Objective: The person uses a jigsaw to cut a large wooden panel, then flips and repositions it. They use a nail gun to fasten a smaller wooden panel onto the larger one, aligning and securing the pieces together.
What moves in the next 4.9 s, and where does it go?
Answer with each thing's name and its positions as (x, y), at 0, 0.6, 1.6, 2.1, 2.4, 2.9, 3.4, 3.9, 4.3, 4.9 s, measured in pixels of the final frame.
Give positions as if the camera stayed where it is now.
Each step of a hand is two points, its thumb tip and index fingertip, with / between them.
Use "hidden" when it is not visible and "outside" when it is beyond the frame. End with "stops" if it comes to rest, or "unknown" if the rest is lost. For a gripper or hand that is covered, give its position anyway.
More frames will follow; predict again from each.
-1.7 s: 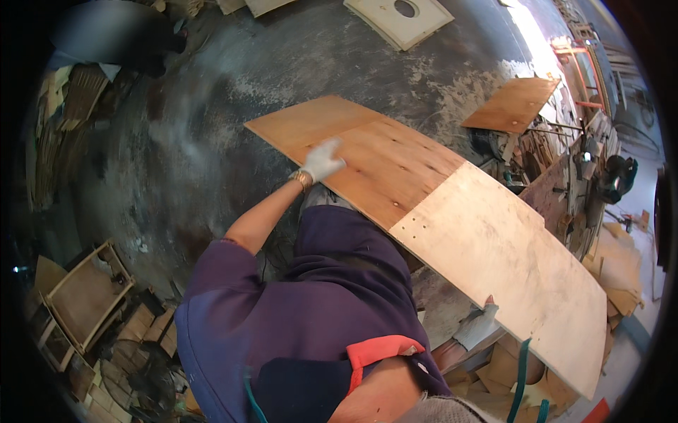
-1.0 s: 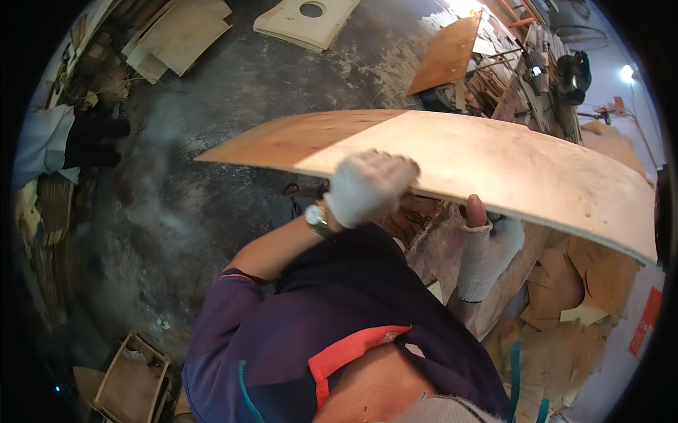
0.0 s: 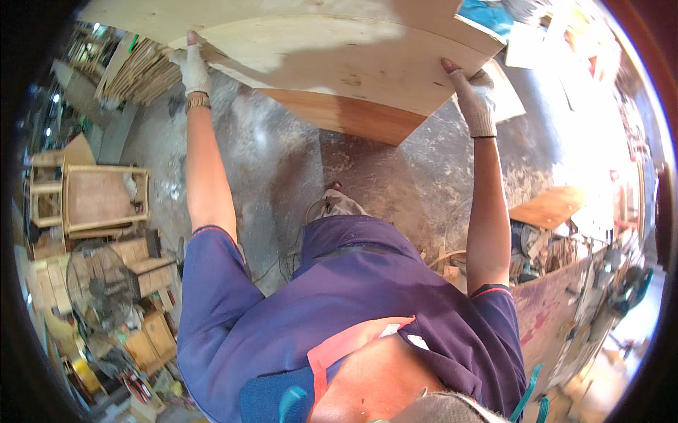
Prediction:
large two-tone plywood panel: (344, 85) (215, 81) (236, 195) (334, 207) (366, 202) (324, 134) (287, 128) stops
left hand: (194, 35)/(177, 46) (215, 83)/(163, 74) (129, 220)/(131, 217) (209, 213)/(210, 213) (236, 193)/(240, 191) (172, 162)/(173, 161) (244, 183)/(246, 186) (335, 158)/(337, 157) (379, 148)/(379, 146) (498, 240)/(496, 243)
right hand: (446, 63)/(451, 63) (234, 69)/(240, 56) (326, 144)/(327, 144) (435, 161)/(431, 161) (473, 163)/(470, 163) (425, 109)/(425, 108) (363, 169)/(364, 168) (421, 235)/(416, 230) (408, 318)/(402, 313) (384, 322)/(384, 316)

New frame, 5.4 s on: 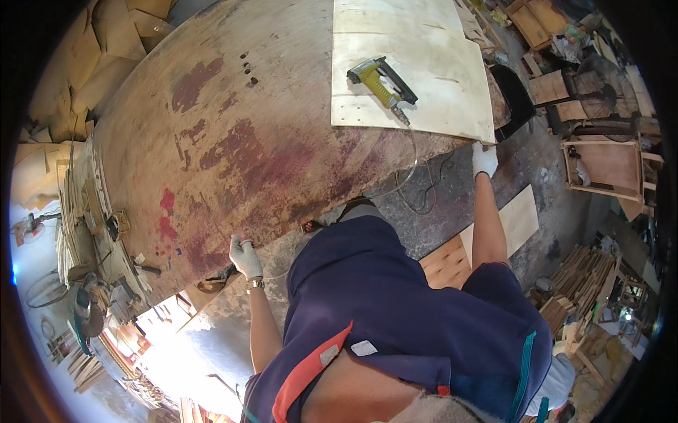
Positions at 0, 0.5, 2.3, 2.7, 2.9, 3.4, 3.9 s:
yellow and black nail gun: (381, 85) (381, 85) (208, 187) (173, 215) (161, 224) (147, 222) (142, 231)
left hand: (243, 239)/(246, 238) (272, 220)/(272, 225) (206, 230)/(186, 224) (173, 247)/(161, 241) (160, 254)/(151, 250) (149, 249)/(140, 245) (148, 269)/(135, 253)
right hand: (475, 142)/(487, 144) (480, 129)/(487, 136) (198, 193)/(197, 189) (174, 219)/(177, 219) (170, 222)/(173, 220) (148, 222)/(154, 216) (159, 205)/(156, 217)

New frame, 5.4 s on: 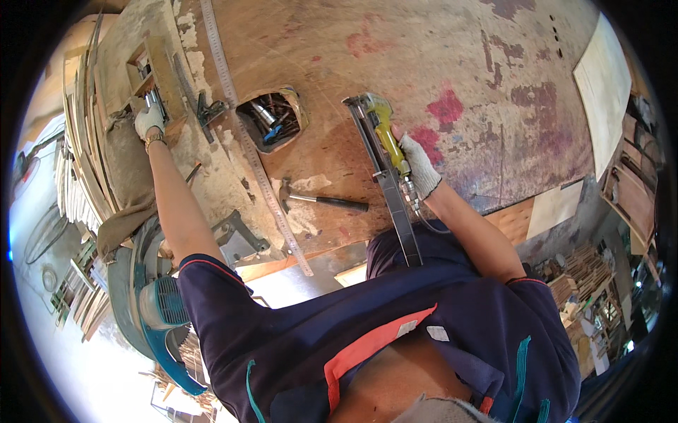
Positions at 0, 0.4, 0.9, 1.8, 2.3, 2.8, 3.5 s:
yellow and black nail gun: (383, 143) (387, 135) (395, 147) (465, 192) (501, 227) (484, 243) hidden
silver strip of nails: (153, 100) (161, 108) (384, 158) hidden hidden hidden hidden
left hand: (153, 104)/(148, 110) (174, 112)/(170, 111) (376, 175)/(364, 181) (467, 202)/(443, 204) (479, 234)/(472, 236) (461, 260)/(454, 257) (347, 234)/(329, 226)
right hand: (397, 125)/(378, 137) (400, 121)/(379, 132) (412, 132)/(385, 146) (468, 178)/(460, 201) (503, 207)/(493, 223) (485, 229)/(480, 239) (546, 238)/(539, 243)

